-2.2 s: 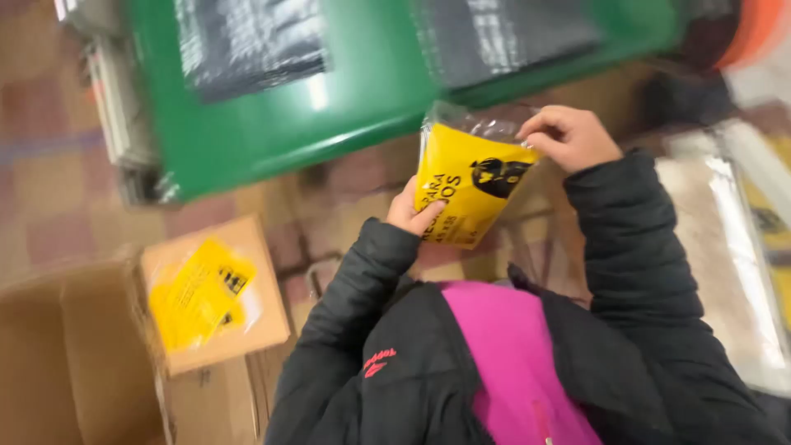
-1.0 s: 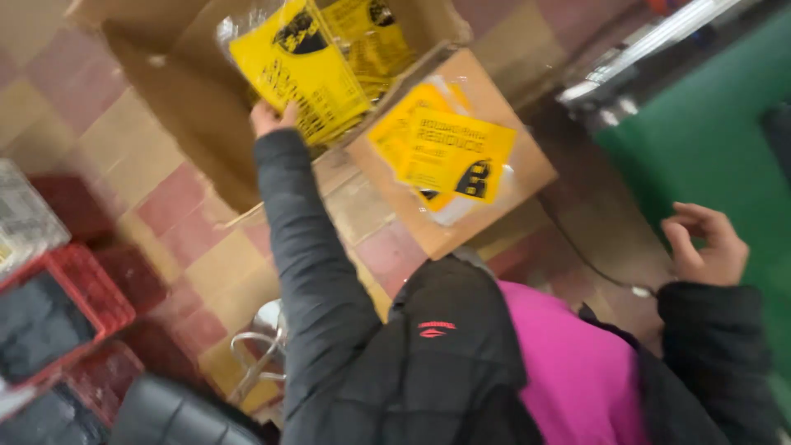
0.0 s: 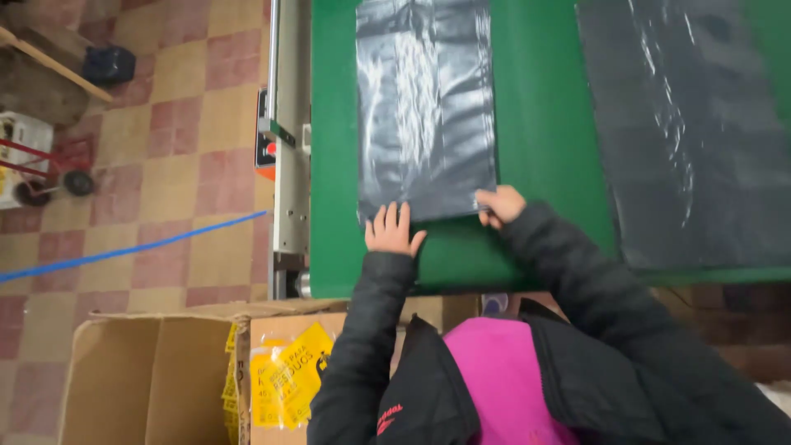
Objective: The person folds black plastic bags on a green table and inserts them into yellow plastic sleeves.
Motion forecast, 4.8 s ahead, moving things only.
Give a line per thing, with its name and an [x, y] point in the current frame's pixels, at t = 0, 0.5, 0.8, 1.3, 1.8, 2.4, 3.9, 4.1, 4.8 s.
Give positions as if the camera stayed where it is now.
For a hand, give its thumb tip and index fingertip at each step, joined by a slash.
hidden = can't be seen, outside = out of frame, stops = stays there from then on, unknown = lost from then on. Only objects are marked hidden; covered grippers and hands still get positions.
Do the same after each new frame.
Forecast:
black plastic bag: [425, 111] [456, 142] [447, 139] [453, 172] [460, 163] [455, 176] [478, 194] stops
black plastic bag: [686, 130] [686, 130] [686, 130] [686, 130] [686, 130] [686, 130] [649, 149] [675, 160] [615, 133]
left hand: [426, 233]/[406, 203] [406, 185]/[404, 177] [390, 151]/[378, 146] [403, 147]/[386, 144] [446, 152]/[439, 123] [431, 218]/[406, 168] [654, 291]/[669, 250] [655, 274]/[661, 251] [583, 121]/[579, 130]
right hand: [478, 194]/[481, 209] [559, 139]/[566, 161] [488, 57]/[504, 24] [513, 114]/[501, 99] [454, 160]/[459, 114] [494, 162]/[521, 126] [751, 245]/[790, 247] outside [696, 65]/[759, 37]

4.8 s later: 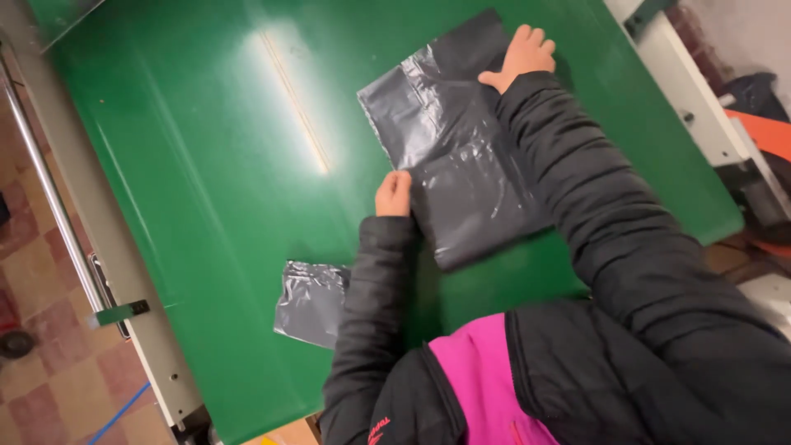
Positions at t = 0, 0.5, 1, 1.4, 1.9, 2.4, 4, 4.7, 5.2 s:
black plastic bag: [457, 142] [452, 149] [508, 195] [511, 188] [496, 222] [527, 248] [459, 256] [530, 325] [476, 327]
yellow printed plastic sleeve: outside outside outside outside outside outside [280, 419] [417, 183] [414, 194]
left hand: [404, 171]/[407, 177] [406, 171]/[399, 173] [400, 186]/[387, 181] [499, 187]/[479, 152] [466, 270]/[456, 247] [456, 191]/[461, 218] [266, 428]/[267, 424] [460, 233]/[450, 226] [474, 253]/[461, 222]
right hand: [485, 75]/[527, 32] [491, 56]/[492, 36] [620, 180]/[589, 176] [467, 181]/[467, 148] [508, 230]/[502, 186] [561, 262]/[557, 263] [512, 214]/[529, 216] [573, 272]/[562, 249] [490, 269]/[490, 253]

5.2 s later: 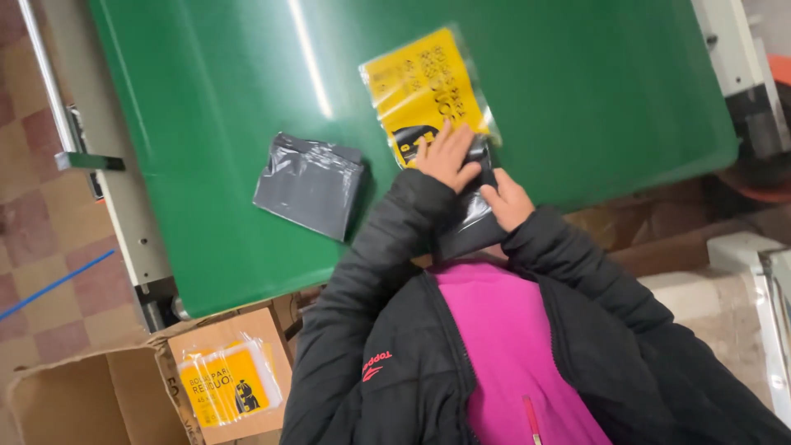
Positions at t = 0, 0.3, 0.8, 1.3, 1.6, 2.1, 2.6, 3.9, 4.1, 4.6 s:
black plastic bag: [310, 185] [310, 185] [310, 185] [316, 180] [322, 194] [374, 170] [376, 184] [383, 216] [358, 254] [337, 233]
yellow printed plastic sleeve: [424, 96] [408, 108] [436, 140] [443, 134] [438, 149] stops
yellow printed plastic sleeve: [226, 384] [226, 384] [226, 384] [226, 384] [226, 384] [207, 395] [213, 393] [259, 163] [274, 168] [266, 173]
left hand: [474, 166]/[466, 132] [406, 177]/[393, 167] [415, 194]/[405, 195] [277, 167]/[248, 160] [280, 191]/[263, 182] [250, 366]/[248, 366] [242, 381]/[242, 382] [309, 188]/[306, 183] [339, 213]/[329, 183] [275, 232]/[268, 232]
right hand: [486, 186]/[488, 172] [481, 137]/[492, 131] [502, 166]/[505, 174] [496, 135]/[508, 125] [322, 189]/[312, 141] [375, 175]/[379, 158] [382, 193]/[381, 177] [391, 216]/[387, 195] [355, 229]/[358, 210] [332, 181]/[338, 178]

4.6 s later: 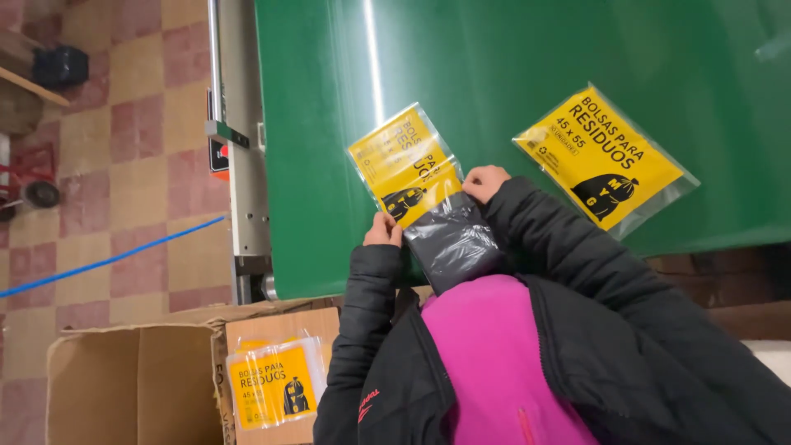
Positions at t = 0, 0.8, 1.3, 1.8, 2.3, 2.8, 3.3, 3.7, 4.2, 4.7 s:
yellow printed plastic sleeve: [602, 158] [602, 158] [626, 167] [658, 180] [702, 197] outside outside outside stops
yellow printed plastic sleeve: [404, 167] [568, 116] [600, 155] [598, 156] [666, 169] [790, 432] [763, 441] outside outside outside
left hand: [398, 224]/[390, 223] [510, 157]/[504, 153] [634, 157]/[623, 118] [658, 176]/[634, 117] [663, 194]/[652, 123] [757, 396]/[788, 386] outside outside outside outside
right hand: [466, 184]/[470, 183] [649, 101]/[644, 111] [674, 167]/[676, 171] [661, 181]/[667, 178] [737, 172]/[736, 173] outside outside outside outside outside

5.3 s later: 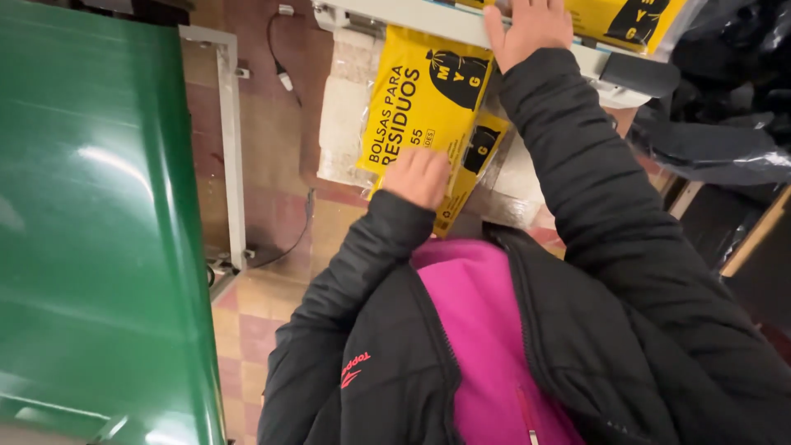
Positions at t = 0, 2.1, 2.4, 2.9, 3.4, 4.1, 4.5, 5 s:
yellow printed plastic sleeve: [476, 161] [476, 161] [476, 161] [424, 221] [411, 194] [425, 121] [424, 106] [420, 110]
yellow printed plastic sleeve: [423, 109] [420, 110] [423, 121] [432, 133] [477, 171] [512, 188] [476, 182] [414, 209]
white heat sealer arm: [507, 35] hidden [494, 42] [524, 44] stops
left hand: [440, 162]/[441, 155] [458, 160]/[439, 113] [403, 115]/[358, 86] [396, 122]/[393, 112] [411, 139]/[398, 125] [385, 56]/[370, 58] [374, 58]/[362, 61] [354, 129]/[342, 108]

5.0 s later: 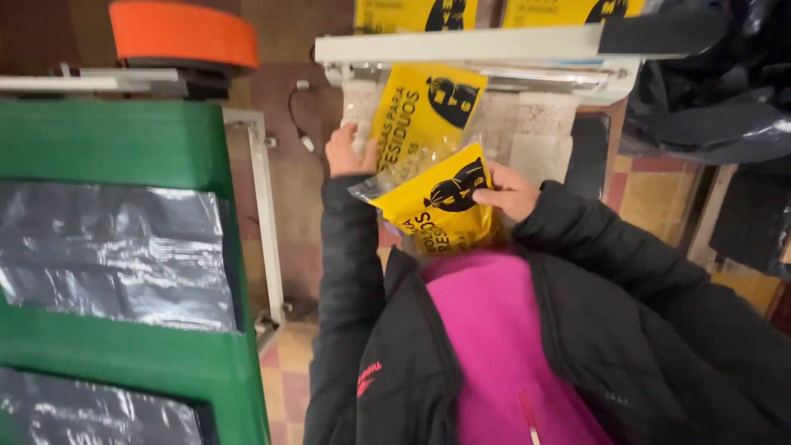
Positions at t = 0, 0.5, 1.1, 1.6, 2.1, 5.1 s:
yellow printed plastic sleeve: [435, 204] [415, 204] [311, 188] [299, 193] [326, 189] [423, 146]
left hand: [372, 146]/[360, 129] [365, 181]/[384, 167] [302, 216]/[300, 191] [288, 226]/[279, 200] [303, 213]/[298, 190] [434, 150]/[404, 118]
right hand: [474, 199]/[457, 170] [454, 199]/[438, 173] [374, 178]/[360, 157] [378, 185]/[361, 164] [467, 25]/[486, 10] unknown

